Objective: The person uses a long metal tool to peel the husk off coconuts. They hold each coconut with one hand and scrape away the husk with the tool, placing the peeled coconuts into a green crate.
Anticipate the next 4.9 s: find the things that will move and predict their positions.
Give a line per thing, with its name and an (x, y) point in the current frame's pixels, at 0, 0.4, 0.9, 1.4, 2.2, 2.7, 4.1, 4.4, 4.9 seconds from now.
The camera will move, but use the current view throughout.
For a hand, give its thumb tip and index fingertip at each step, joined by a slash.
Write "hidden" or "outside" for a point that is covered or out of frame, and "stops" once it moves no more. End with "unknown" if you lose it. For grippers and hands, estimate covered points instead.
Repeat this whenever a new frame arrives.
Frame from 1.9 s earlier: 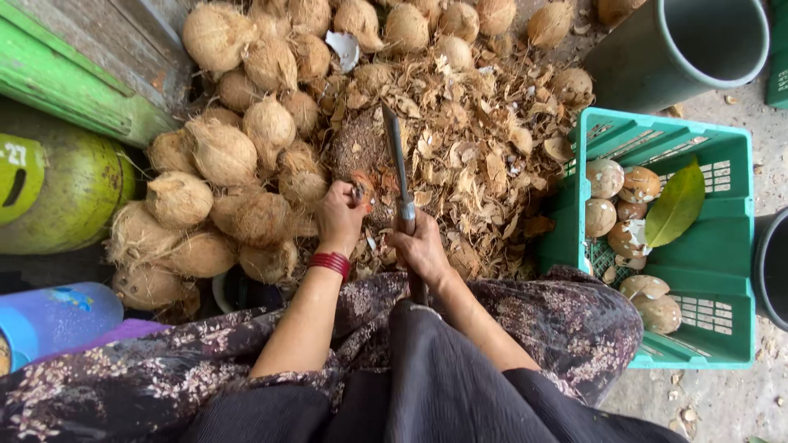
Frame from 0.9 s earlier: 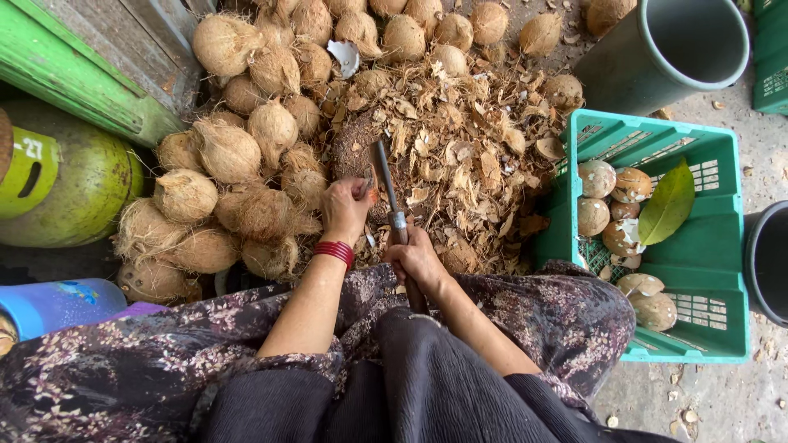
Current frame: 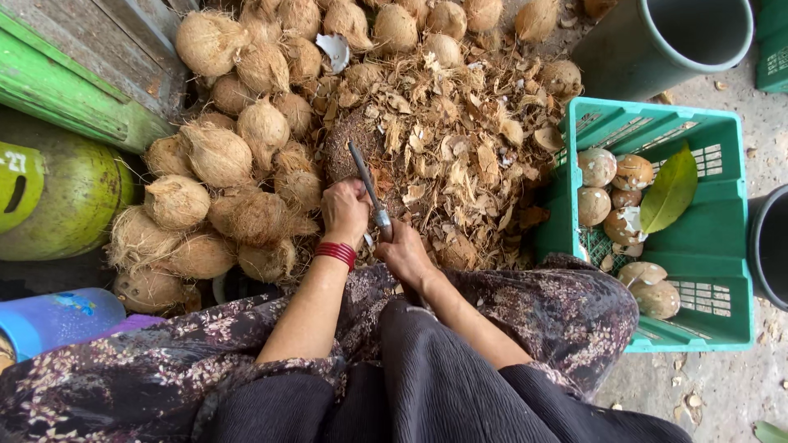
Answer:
long metal cleaver with wooden handle: (380, 214) (415, 205) (392, 215) (390, 207) (388, 215) (393, 204) (395, 224) (391, 233) (389, 229)
curved brown-skinned coconut piece: (362, 193) (375, 183) (365, 190) (365, 186) (360, 193) (365, 185) (366, 204) (361, 209) (360, 209)
left hand: (367, 196)/(367, 195) (374, 196)/(369, 188) (364, 189)/(359, 175) (360, 188)/(359, 180) (365, 201)/(359, 201) (372, 203)/(367, 199) (371, 222)/(366, 223) (371, 227)/(362, 224) (369, 226)/(360, 224)
right hand: (382, 252)/(386, 247) (404, 250)/(409, 239) (389, 254)/(397, 243) (383, 250)/(390, 244) (383, 255)/(390, 248) (386, 245)/(389, 238) (387, 264)/(395, 258) (383, 272)/(391, 265) (383, 272)/(387, 263)

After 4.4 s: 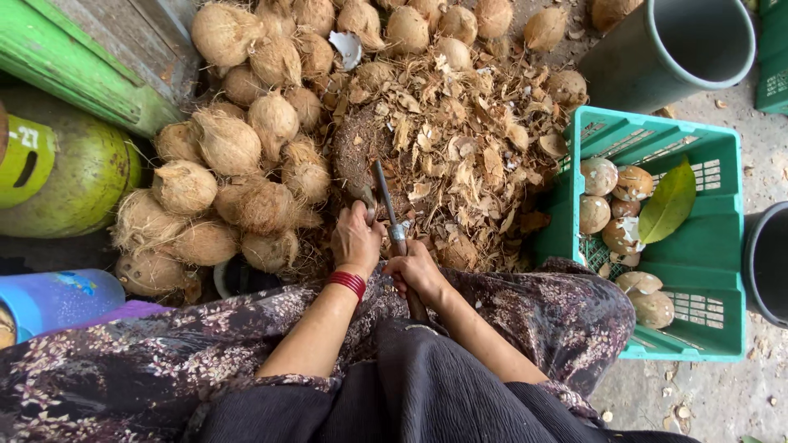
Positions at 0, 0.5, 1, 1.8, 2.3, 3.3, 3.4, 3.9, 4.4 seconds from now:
long metal cleaver with wooden handle: (395, 228) (394, 223) (395, 225) (391, 232) (389, 228) (395, 219) (405, 265) (403, 219) (395, 220)
curved brown-skinned coconut piece: (367, 203) (365, 203) (366, 204) (367, 202) (364, 203) (349, 178) (409, 164) (611, 214) (611, 214)
left hand: (375, 222)/(366, 218) (373, 221)/(364, 217) (374, 222)/(364, 217) (371, 223)/(363, 217) (366, 220)/(363, 215) (348, 169)/(358, 181) (411, 158)/(417, 168) (330, 183)/(329, 180) (381, 214)/(367, 199)
right hand: (386, 266)/(394, 260) (386, 266)/(390, 258) (388, 265)/(392, 260) (382, 269)/(386, 264) (383, 265)/(387, 263) (382, 251)/(390, 249) stops

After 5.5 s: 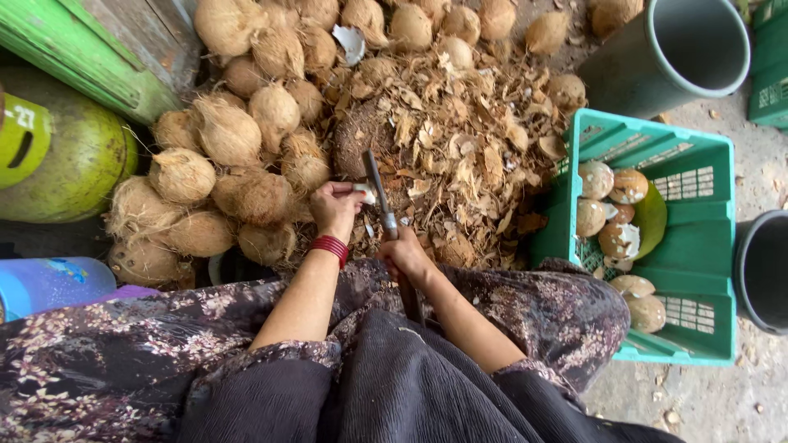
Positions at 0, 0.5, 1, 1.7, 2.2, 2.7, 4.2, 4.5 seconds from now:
long metal cleaver with wooden handle: (388, 220) (384, 222) (389, 224) (402, 217) (394, 219) (394, 203) (388, 217) (390, 222)
left hand: (359, 194)/(353, 188) (359, 193)/(352, 188) (365, 201)/(360, 198) (371, 200)/(360, 191) (364, 188)/(362, 186) (367, 186)/(366, 186) (327, 132)/(324, 137) (320, 140)/(324, 120)

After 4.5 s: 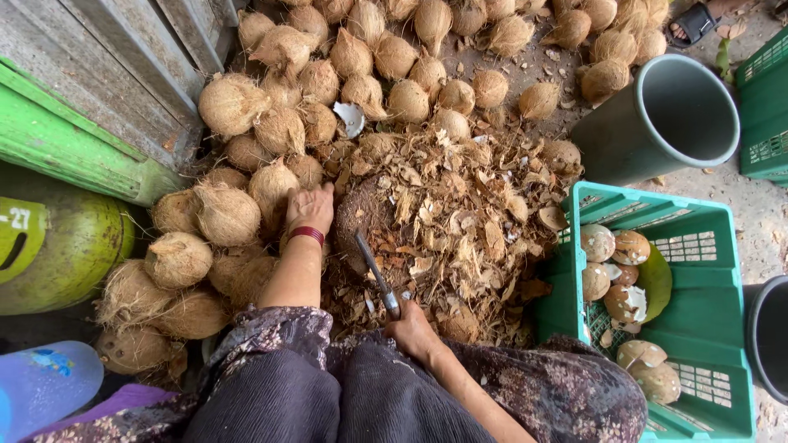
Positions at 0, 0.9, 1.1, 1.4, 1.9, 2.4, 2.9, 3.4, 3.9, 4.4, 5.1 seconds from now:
left hand: (315, 212)/(318, 192) (359, 274)/(351, 265) (359, 268)/(357, 264) (359, 268)/(359, 262) (363, 272)/(360, 265) (366, 274)/(358, 271) (361, 272)/(357, 267) (364, 271)/(362, 270) (365, 272)/(357, 273) (367, 268)/(362, 265) (360, 269)/(357, 270)
right hand: (388, 329)/(391, 323) (381, 346)/(387, 337) (379, 343)/(384, 335) (377, 340)/(384, 332) (374, 335)/(381, 326) (376, 337)/(381, 328) (379, 339)/(385, 331) (379, 334)/(385, 328) (380, 333)/(386, 329) (387, 333)/(395, 324) (375, 342)/(380, 335)

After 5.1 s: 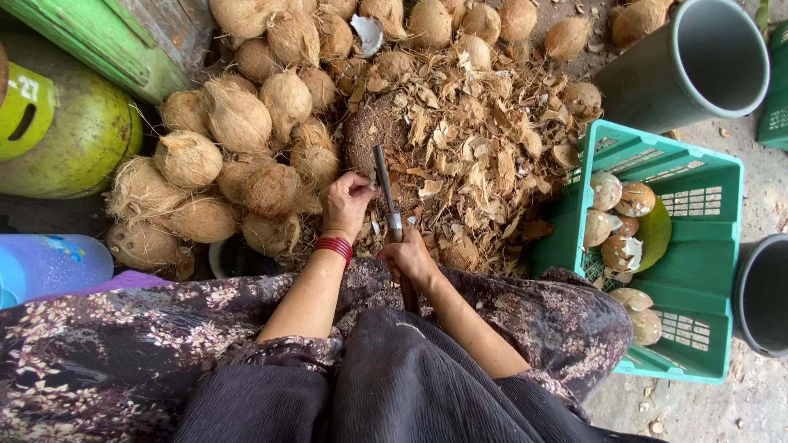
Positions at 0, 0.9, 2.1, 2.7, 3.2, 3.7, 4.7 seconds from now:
long metal cleaver with wooden handle: (393, 218) (399, 221) (403, 215) (386, 213) (390, 214) (397, 218) (403, 244)
left hand: (374, 184)/(371, 184) (370, 179)/(366, 177) (367, 192)/(360, 183) (370, 188)/(364, 181) (372, 195)/(363, 185) (351, 178)/(350, 173) (308, 241)/(311, 236)
right hand: (382, 252)/(388, 246) (390, 257)/(395, 248) (392, 250)/(399, 243) (378, 247)/(383, 244) (382, 250)/(388, 243) (390, 250)/(395, 241) (418, 271)/(408, 263)

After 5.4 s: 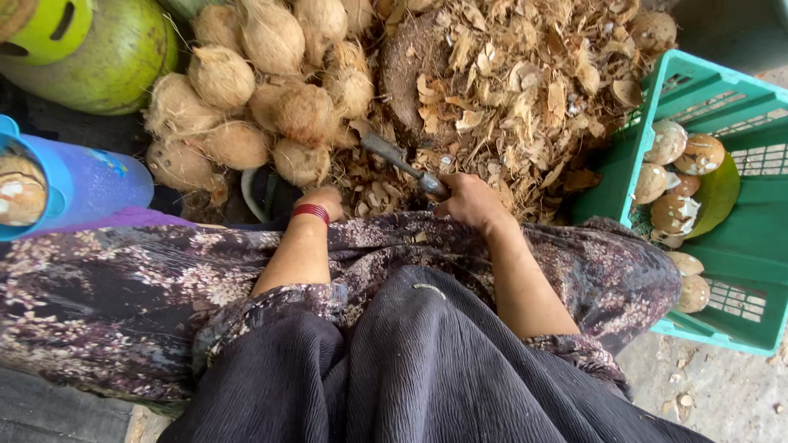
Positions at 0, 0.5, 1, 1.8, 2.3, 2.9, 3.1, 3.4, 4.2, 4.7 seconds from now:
long metal cleaver with wooden handle: (425, 180) (439, 162) (442, 165) (439, 163) (439, 163) (439, 163) (461, 144) (441, 162) (428, 158) (434, 160)
partly shelled hairy coconut: (305, 114) (287, 114) (338, 117) (397, 117) (396, 114) (406, 107) stops
left hand: (342, 220)/(334, 206) (340, 128)/(309, 71) (324, 84)/(328, 85) (410, 100)/(368, 63) (411, 136)/(376, 76) (416, 147)/(395, 83) (405, 154)/(397, 75) (407, 149)/(399, 73) (410, 141)/(395, 77) (414, 141)/(397, 76)
right hand: (438, 211)/(439, 201) (428, 198)/(440, 191) (428, 199)/(433, 189) (417, 195)/(424, 191) (420, 194)/(426, 189) (421, 200)/(432, 193) (437, 180)/(446, 179) (416, 190)/(424, 188) stops

